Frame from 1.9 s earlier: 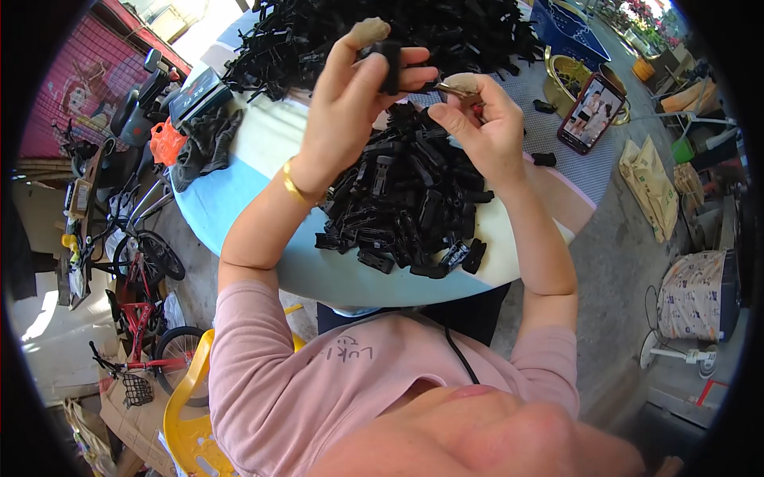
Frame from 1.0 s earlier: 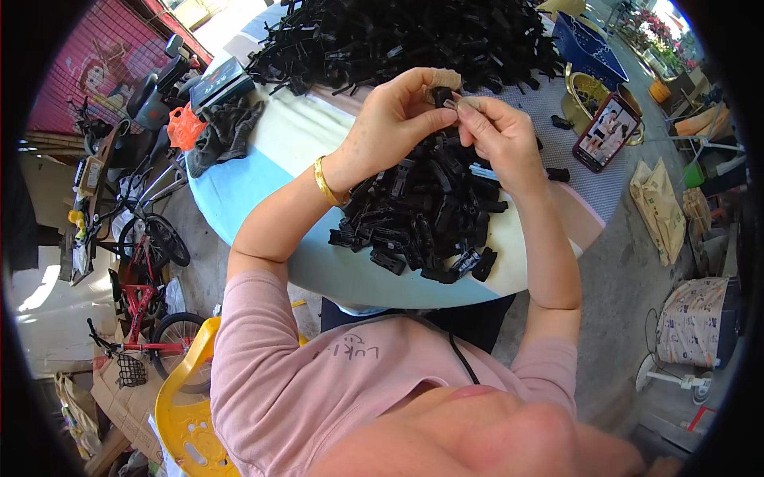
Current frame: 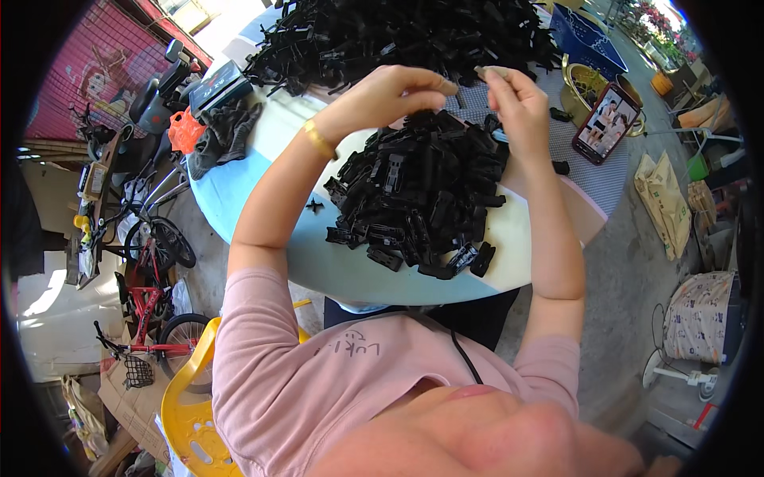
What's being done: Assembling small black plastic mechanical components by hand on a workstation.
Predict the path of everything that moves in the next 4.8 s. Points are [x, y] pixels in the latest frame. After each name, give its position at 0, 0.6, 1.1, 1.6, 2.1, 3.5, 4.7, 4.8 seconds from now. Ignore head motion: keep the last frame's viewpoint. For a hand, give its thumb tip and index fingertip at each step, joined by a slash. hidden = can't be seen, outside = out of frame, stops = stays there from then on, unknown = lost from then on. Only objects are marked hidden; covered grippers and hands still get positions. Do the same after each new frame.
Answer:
small metal hand tool: [481, 72] [448, 94] [461, 96] [444, 97] stops
black plastic clip: hidden [433, 84] [443, 100] [433, 89] [434, 93] [427, 90] hidden hidden
left hand: [441, 106]/[447, 90] [424, 81]/[434, 73] [448, 124]/[455, 79] [430, 100]/[436, 75] [436, 104]/[434, 84] [436, 108]/[440, 74] [370, 83]/[380, 76] [370, 82]/[379, 77]
right hand: [489, 74]/[481, 72] [450, 101]/[451, 90] [448, 103]/[455, 97] [452, 99]/[444, 105] [448, 103]/[442, 110] [451, 104]/[439, 107] [456, 98]/[454, 94] [455, 98]/[452, 94]

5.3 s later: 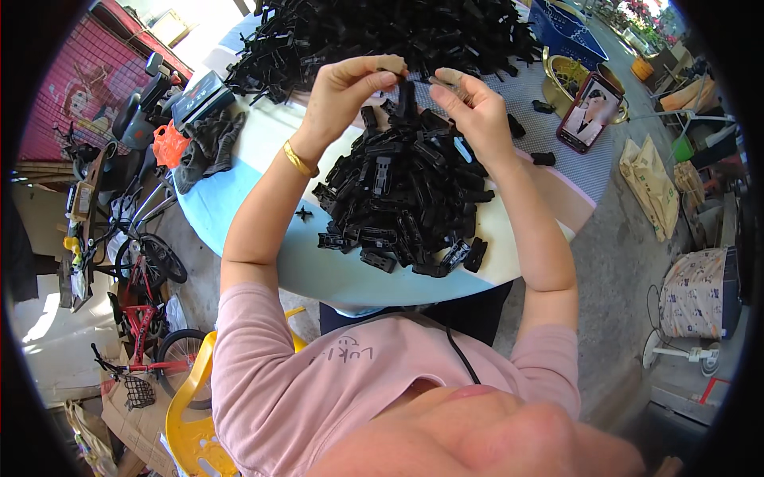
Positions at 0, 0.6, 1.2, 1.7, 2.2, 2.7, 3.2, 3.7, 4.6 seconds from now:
small metal hand tool: [442, 82] [457, 81] [444, 103] [432, 93] [423, 101] [427, 100] [459, 101] [432, 100] [452, 89]
black plastic clip: [406, 97] [432, 85] [404, 91] [416, 100] [408, 93] [408, 98] [429, 121] [415, 88] hidden
left hand: [388, 76]/[398, 67] [428, 127]/[422, 52] [400, 94]/[404, 63] [421, 121]/[424, 79] [417, 110]/[420, 81] [420, 119]/[412, 82] [406, 159]/[425, 85] [415, 109]/[411, 95] [393, 118]/[398, 61]
right hand: [434, 90]/[435, 78] [443, 87]/[439, 87] [433, 108]/[433, 94] [437, 98]/[429, 97] [429, 106]/[415, 106] [431, 103]/[424, 100] [441, 112]/[433, 95] [442, 102]/[432, 102] [457, 87]/[442, 90]

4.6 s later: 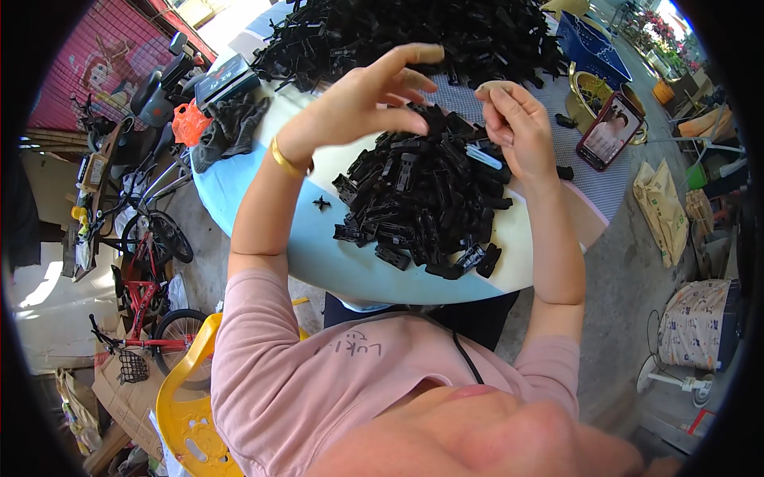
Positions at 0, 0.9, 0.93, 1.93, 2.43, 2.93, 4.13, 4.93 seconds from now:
small metal hand tool: [481, 94] [445, 107] [445, 106] [464, 106] [459, 104] [449, 107] [504, 105] [456, 106]
black plastic clip: hidden [402, 74] [406, 73] [443, 100] [440, 101] [436, 98] [473, 121] [442, 98]
left hand: [421, 116]/[431, 62] [390, 80]/[382, 76] [392, 77]/[384, 75] [432, 103]/[449, 73] [445, 123]/[453, 85] [449, 115]/[448, 87] [434, 143]/[473, 108] [449, 112]/[446, 88]
right hand: [485, 93]/[470, 94] [450, 110]/[448, 108] [451, 108]/[449, 106] [450, 114]/[452, 94] [471, 106]/[459, 94] [458, 114]/[446, 110] [490, 115]/[480, 95] [466, 112]/[458, 107]

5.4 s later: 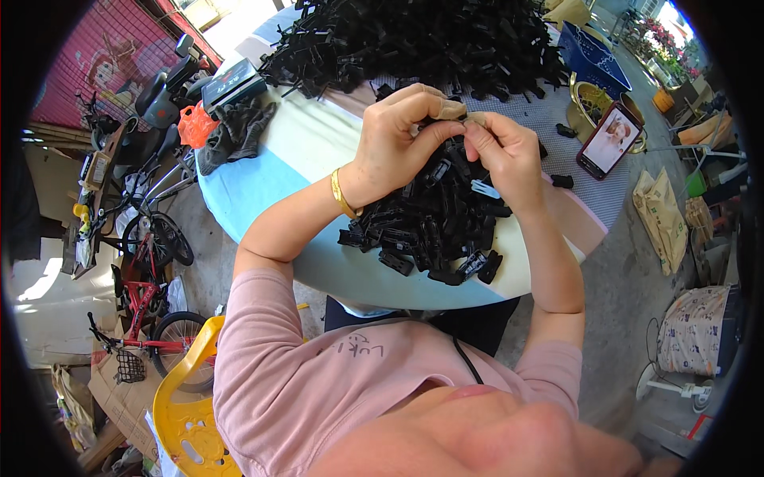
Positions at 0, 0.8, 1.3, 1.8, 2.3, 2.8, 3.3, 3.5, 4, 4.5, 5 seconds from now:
small metal hand tool: [463, 117] [451, 115] [481, 102] [465, 109] [460, 116] [485, 119] [473, 118] [463, 112] [460, 117] [485, 93] [446, 127]
black plastic clip: hidden [405, 100] [462, 117] [456, 102] [444, 114] [429, 92] [453, 122] [446, 104] [442, 111] hidden hidden
left hand: [453, 131]/[452, 109] [405, 107]/[398, 97] [446, 108]/[450, 111] [455, 114]/[454, 100] [451, 123]/[449, 103] [420, 75]/[442, 65] [462, 146]/[467, 106] [452, 124]/[455, 92] [449, 127]/[449, 101] [406, 86]/[411, 70] [417, 91]/[422, 63]
right hand: [467, 125]/[461, 131] [459, 117]/[458, 117] [475, 106]/[467, 91] [474, 114]/[467, 113] [466, 122]/[458, 124] [466, 124]/[473, 109] [460, 120]/[468, 115] [476, 115]/[464, 115] [463, 123]/[450, 123] [494, 98]/[479, 95] [437, 144]/[444, 119]

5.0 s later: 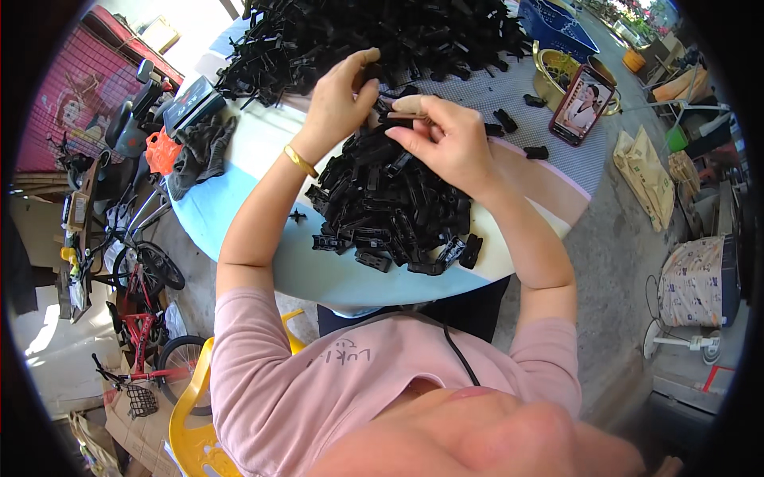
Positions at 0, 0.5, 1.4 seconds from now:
small metal hand tool: [405, 116] [438, 93] [417, 102]
black plastic clip: [368, 79] [409, 102] [405, 91]
left hand: [372, 82]/[374, 53] [416, 119]/[416, 76] [412, 114]/[404, 95]
right hand: [398, 134]/[400, 107] [421, 98]/[430, 88] [418, 106]/[409, 114]

